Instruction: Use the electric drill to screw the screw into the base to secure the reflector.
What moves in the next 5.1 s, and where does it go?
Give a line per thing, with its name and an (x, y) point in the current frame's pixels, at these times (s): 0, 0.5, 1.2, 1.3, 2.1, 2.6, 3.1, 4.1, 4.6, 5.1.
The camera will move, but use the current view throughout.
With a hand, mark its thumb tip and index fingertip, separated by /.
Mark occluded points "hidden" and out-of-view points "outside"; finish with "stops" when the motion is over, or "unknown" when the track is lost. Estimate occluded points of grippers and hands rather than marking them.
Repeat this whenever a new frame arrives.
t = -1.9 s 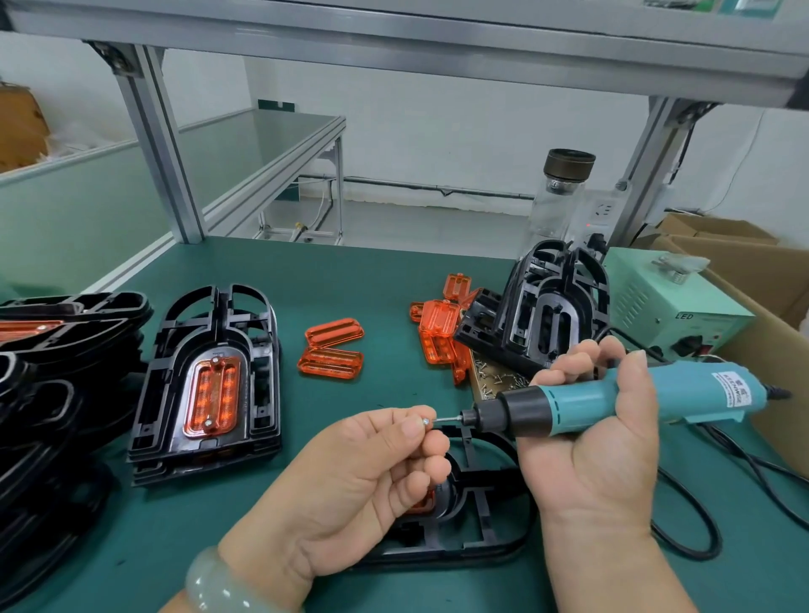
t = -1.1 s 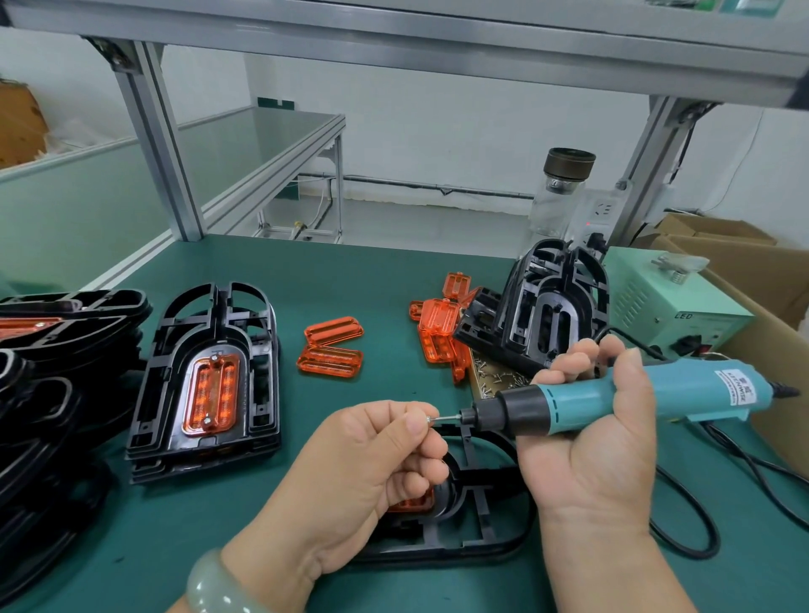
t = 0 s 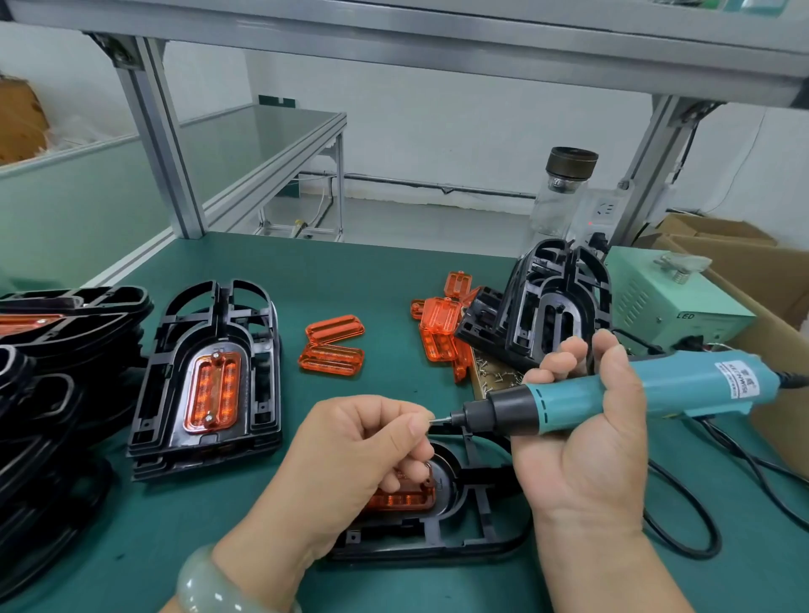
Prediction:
teal electric screwdriver: (619, 396) (634, 393) (633, 377) (630, 376) (614, 369) (595, 343) (529, 307) (533, 310) (540, 315) (544, 320)
small silver screw: (429, 423) (424, 434) (434, 470) (433, 470) (431, 480) (431, 480) (425, 481) stops
left hand: (424, 415)/(438, 420) (401, 426)/(410, 418) (415, 463)/(423, 456) (415, 464)/(425, 452) (417, 464)/(425, 452) (418, 464)/(427, 450) (418, 465)/(428, 442) stops
right hand: (604, 345)/(598, 333) (609, 348)/(607, 335) (578, 340)/(579, 337) (573, 342)/(575, 337) (551, 346)/(554, 335) (518, 339)/(520, 320) (452, 333)/(450, 306) (456, 337)/(459, 318) (458, 338)/(466, 327) (460, 347)/(451, 312)

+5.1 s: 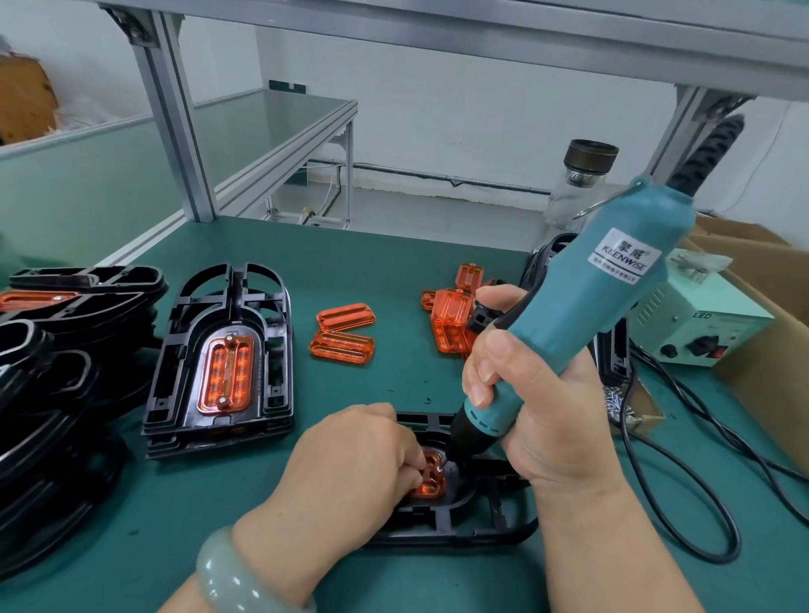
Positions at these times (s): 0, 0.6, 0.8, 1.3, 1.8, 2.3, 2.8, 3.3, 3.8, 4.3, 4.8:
teal electric screwdriver: (569, 311) (553, 308) (562, 310) (585, 329) (599, 333) (633, 327) (636, 351) (689, 356) (693, 357) (680, 355) (672, 354)
left hand: (428, 453)/(435, 433) (429, 456)/(436, 438) (427, 456)/(437, 438) (430, 458)/(437, 437) (430, 457)/(440, 440) (434, 457)/(443, 436) (430, 452)/(437, 436) (428, 389)/(453, 374) (507, 369)/(556, 374) (521, 381)/(527, 387) (517, 371)/(527, 388)
right hand: (481, 336)/(473, 301) (466, 344)/(466, 316) (475, 342)/(473, 312) (488, 357)/(489, 331) (503, 362)/(501, 332) (519, 351)/(521, 317) (570, 329)/(571, 305) (632, 325)/(646, 317) (634, 326)/(646, 316) (621, 325)/(632, 315) (615, 326)/(624, 315)

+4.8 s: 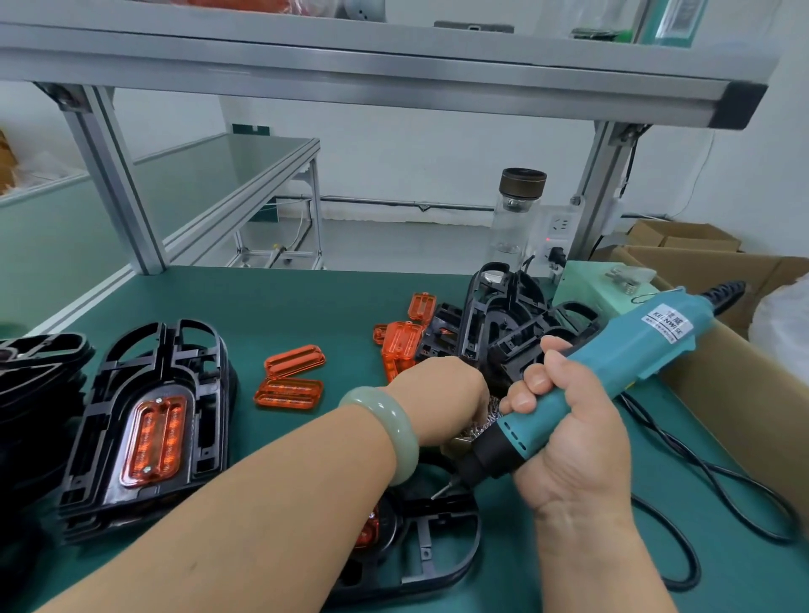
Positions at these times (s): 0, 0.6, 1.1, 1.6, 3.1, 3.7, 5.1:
teal electric screwdriver: (590, 375) (590, 376) (592, 377) (593, 378) (592, 407) (565, 415) (568, 411)
left hand: (462, 401)/(474, 418) (477, 401)/(488, 397) (492, 391)/(485, 395) (452, 383)/(483, 370) (342, 421)/(357, 418) (372, 453)/(388, 448) (373, 448)/(389, 446)
right hand: (538, 351)/(543, 341) (537, 352)/(542, 341) (539, 352)/(546, 342) (539, 352)/(547, 343) (573, 354)/(580, 357) (559, 361)/(560, 367) (552, 357)/(556, 366)

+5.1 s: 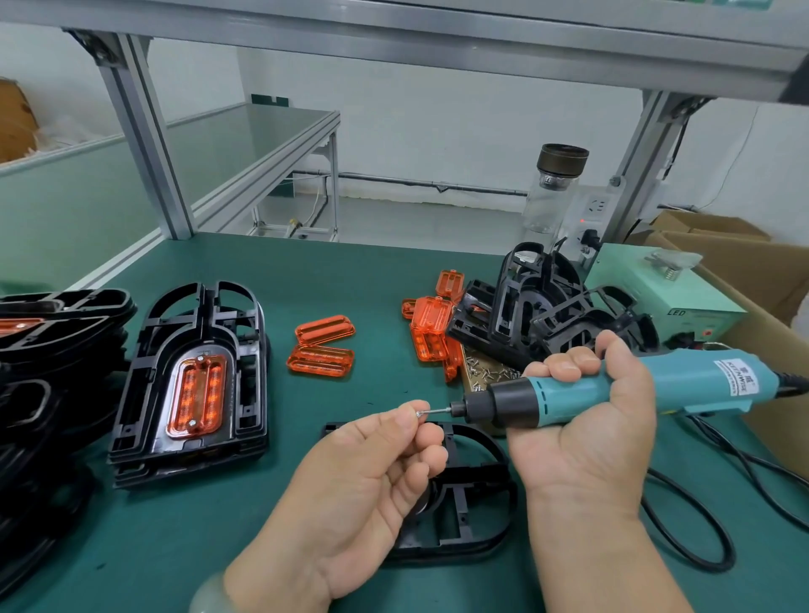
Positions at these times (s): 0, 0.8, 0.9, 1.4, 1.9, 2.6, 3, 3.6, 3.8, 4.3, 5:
teal electric screwdriver: (617, 389) (620, 389) (619, 388) (617, 387) (615, 387) (601, 379) (602, 378) (598, 381) (599, 376) (571, 364) (554, 354)
small silver screw: (421, 413) (423, 415) (424, 416) (422, 419) (410, 421) (403, 440) (399, 443) (401, 440) (403, 447) (384, 480) (376, 487)
left hand: (421, 413)/(437, 412) (418, 417)/(433, 414) (419, 416)/(431, 414) (415, 415)/(429, 410) (390, 413)/(394, 387) (393, 478)/(393, 430) (397, 457)/(398, 436) (403, 449)/(410, 438) (380, 491)/(382, 456) (401, 506)/(400, 450) (401, 506)/(397, 452)
right hand: (603, 334)/(607, 343) (601, 333)/(608, 339) (602, 332)/(609, 338) (597, 333)/(600, 336) (598, 334)/(599, 335) (567, 328)/(579, 336) (562, 330)/(576, 336) (564, 333)/(574, 333) (557, 330)/(571, 335) (499, 343)/(507, 334) (478, 346)/(484, 331)

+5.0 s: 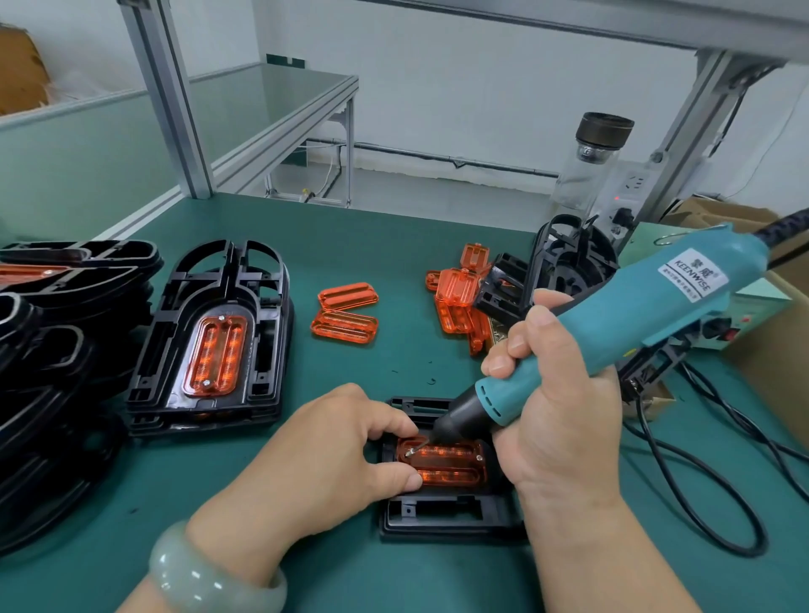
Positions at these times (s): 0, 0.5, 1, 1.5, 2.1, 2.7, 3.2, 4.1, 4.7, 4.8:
teal electric screwdriver: (607, 326) (584, 304) (473, 253) (496, 257) (498, 266) (502, 273) (553, 294) (549, 292) stops
left hand: (428, 473)/(424, 420) (428, 472)/(424, 420) (435, 473)/(437, 455) (433, 473)/(420, 461) (436, 475)/(426, 459) (439, 475)/(441, 452) (430, 470)/(412, 436) (432, 474)/(418, 455) (430, 470)/(427, 434) (431, 470)/(423, 437)
right hand: (522, 315)/(530, 300) (480, 312)/(494, 291) (377, 323)/(372, 287) (410, 312)/(409, 292) (411, 318)/(406, 290) (409, 326)/(420, 313) (441, 332)/(441, 301) (440, 331)/(440, 303) (446, 322)/(450, 300) (443, 326)/(448, 301)

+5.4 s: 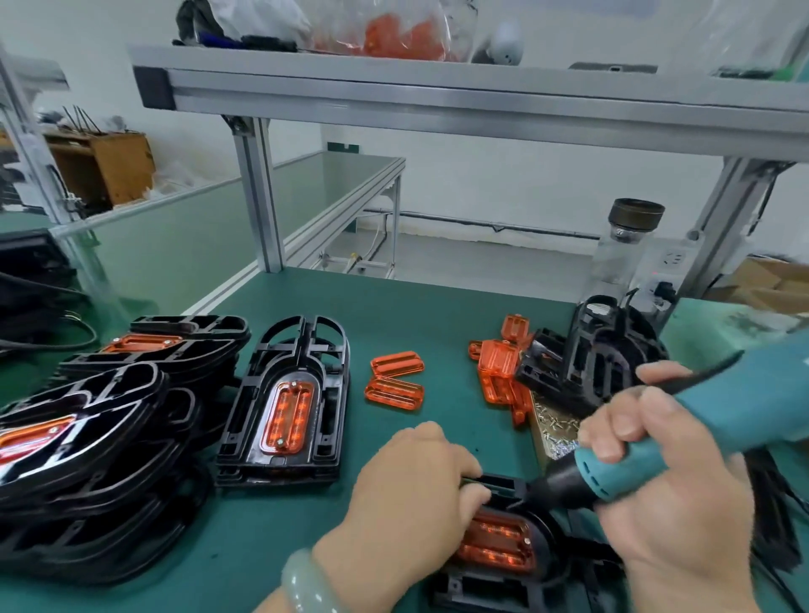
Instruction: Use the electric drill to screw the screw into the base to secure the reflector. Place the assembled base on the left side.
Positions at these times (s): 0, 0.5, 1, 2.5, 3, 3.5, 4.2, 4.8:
teal electric screwdriver: (702, 423) (696, 435) (655, 454) (631, 454) (645, 453) (698, 452) (678, 449) (660, 453)
black plastic base with orange reflector: (512, 550) (511, 547) (417, 479) (272, 387) (278, 407) (286, 508) (272, 475) (243, 454)
left hand: (492, 477)/(480, 473) (502, 486)/(503, 466) (416, 421)/(406, 386) (230, 383)/(226, 361) (275, 334)/(294, 321) (469, 536)/(448, 507) (380, 474)/(387, 475) (362, 479)/(358, 434)
right hand: (638, 398)/(648, 377) (629, 425)/(629, 407) (604, 439)/(595, 413) (581, 426)/(576, 411) (599, 425)/(595, 410) (661, 418)/(663, 405) (644, 415)/(641, 405) (628, 408)/(617, 404)

